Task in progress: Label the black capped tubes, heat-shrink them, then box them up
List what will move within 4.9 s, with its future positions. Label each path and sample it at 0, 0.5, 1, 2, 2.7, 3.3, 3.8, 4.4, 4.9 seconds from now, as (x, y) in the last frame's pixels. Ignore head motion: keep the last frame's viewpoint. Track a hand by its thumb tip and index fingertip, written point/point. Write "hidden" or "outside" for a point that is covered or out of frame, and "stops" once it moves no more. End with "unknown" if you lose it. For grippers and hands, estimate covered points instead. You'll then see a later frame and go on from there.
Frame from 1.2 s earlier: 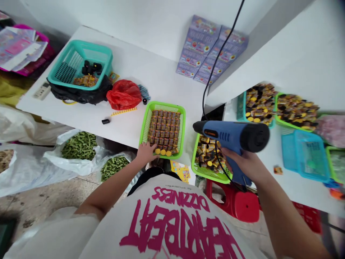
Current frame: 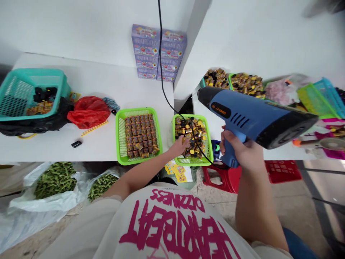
blue heat gun: (247, 121) (208, 134) (222, 135) (226, 134) (163, 106) (165, 112) (170, 133) (164, 137) (154, 104)
left hand: (189, 143)/(186, 140) (148, 160)/(150, 152) (159, 151)/(161, 147) (162, 152)/(161, 149) (102, 145)/(99, 144) (94, 155)/(90, 161) (94, 156)/(92, 160) (95, 154)/(91, 159) (94, 156)/(91, 162)
right hand: (223, 132)/(223, 131) (197, 147)/(206, 157) (210, 144)/(215, 156) (212, 144)/(217, 158) (162, 117)/(168, 119) (166, 122)/(172, 123) (173, 141)/(175, 140) (168, 145)/(171, 143) (154, 115)/(160, 116)

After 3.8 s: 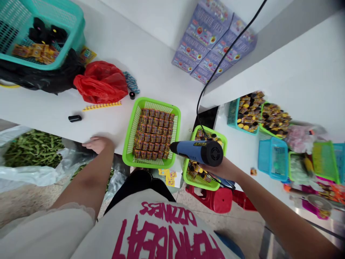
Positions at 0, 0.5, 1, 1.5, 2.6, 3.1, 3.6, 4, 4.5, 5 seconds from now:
blue heat gun: (198, 153) (188, 153) (192, 110) (184, 125) (170, 107) (159, 127) (155, 147) (156, 134) (172, 171) (173, 201)
left hand: (91, 140)/(88, 143) (93, 137)/(87, 141) (92, 139)/(85, 144) (92, 137)/(85, 141) (92, 139)/(83, 144) (92, 139)/(84, 143) (98, 136)/(91, 139) (92, 140)/(88, 141) unknown
right hand: (201, 165)/(202, 162) (192, 165)/(196, 164) (187, 123)/(194, 127) (184, 143)/(193, 147) (168, 120)/(175, 124) (161, 141)/(170, 143) (159, 160)/(165, 160) (156, 148)/(165, 153) (183, 186)/(183, 181) (188, 209)/(183, 195)

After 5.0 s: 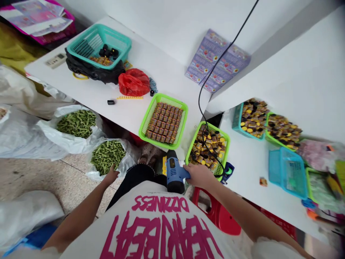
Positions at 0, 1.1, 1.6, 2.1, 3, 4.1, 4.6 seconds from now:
blue heat gun: (175, 173) (153, 167) (142, 163) (166, 175) (176, 114) (170, 117) (198, 118)
right hand: (187, 180)/(184, 170) (161, 177)/(160, 168) (149, 174)/(151, 167) (181, 183)/(176, 173) (181, 123)/(186, 123) (173, 125)/(179, 130) (196, 126)/(203, 131)

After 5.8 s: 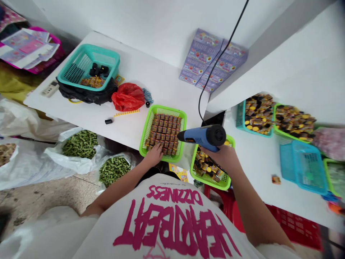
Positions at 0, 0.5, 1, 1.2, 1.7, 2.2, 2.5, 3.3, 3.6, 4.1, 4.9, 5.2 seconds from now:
blue heat gun: (203, 137) (182, 141) (181, 137) (193, 139) (217, 134) (188, 139) (197, 132) (164, 131) (185, 125) (182, 124) (189, 125) (203, 127)
left hand: (163, 152)/(164, 147) (148, 169)/(152, 166) (130, 158)/(134, 152) (135, 147)/(139, 142) (176, 161)/(176, 155) (144, 153)/(148, 146) (151, 147)/(153, 143) (124, 161)/(123, 153) (146, 145)/(151, 139) (153, 160)/(155, 158) (144, 145)/(146, 137) (164, 151)/(163, 144)
right hand: (203, 148)/(208, 149) (185, 151)/(190, 153) (184, 147)/(192, 150) (196, 150)/(203, 153) (214, 145)/(220, 151) (191, 151)/(198, 154) (198, 144)/(204, 146) (167, 141)/(175, 143) (186, 134)/(192, 135) (183, 134)/(188, 139) (189, 136)/(195, 138) (202, 138)/(206, 142)

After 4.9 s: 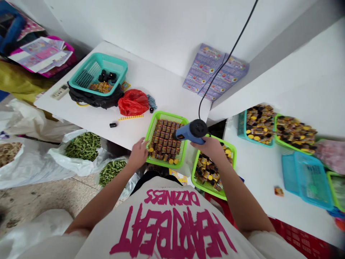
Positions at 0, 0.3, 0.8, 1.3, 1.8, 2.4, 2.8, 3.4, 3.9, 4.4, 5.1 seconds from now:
blue heat gun: (191, 132) (206, 135) (178, 135) (194, 141) (212, 137) (192, 136) (218, 137) (198, 143) (191, 135) (185, 146) (181, 131)
left hand: (147, 150)/(149, 142) (166, 157)/(165, 149) (142, 167)/(145, 158) (148, 143)/(148, 134) (174, 162)/(175, 157) (143, 161)/(147, 156) (174, 151)/(176, 146) (158, 152)/(162, 146) (159, 164)/(162, 162) (139, 139)/(145, 134) (151, 158)/(154, 155)
right hand: (192, 143)/(197, 145) (204, 145)/(208, 150) (179, 144)/(186, 149) (195, 152)/(200, 155) (209, 147)/(213, 151) (193, 147)/(199, 151) (216, 148)/(222, 152) (199, 153)/(204, 156) (192, 146)/(197, 149) (190, 158)/(195, 159) (182, 140)/(188, 145)

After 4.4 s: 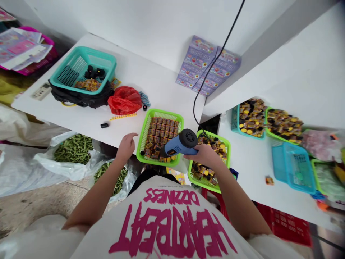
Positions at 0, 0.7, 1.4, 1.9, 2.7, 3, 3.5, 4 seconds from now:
blue heat gun: (180, 144) (175, 129) (183, 132) (211, 134) (196, 144) (211, 139) (190, 139) (180, 139)
left hand: (133, 139)/(139, 134) (146, 158)/(150, 154) (118, 146)/(113, 137) (165, 136)/(164, 131) (145, 127)/(149, 123) (176, 146)/(175, 138) (152, 161)/(156, 158) (136, 144)/(139, 137)
right hand: (185, 156)/(190, 156) (176, 139)/(183, 143) (186, 143)/(191, 145) (208, 146)/(214, 151) (196, 154)/(201, 157) (207, 149)/(211, 154) (191, 149)/(194, 152) (182, 149)/(186, 150)

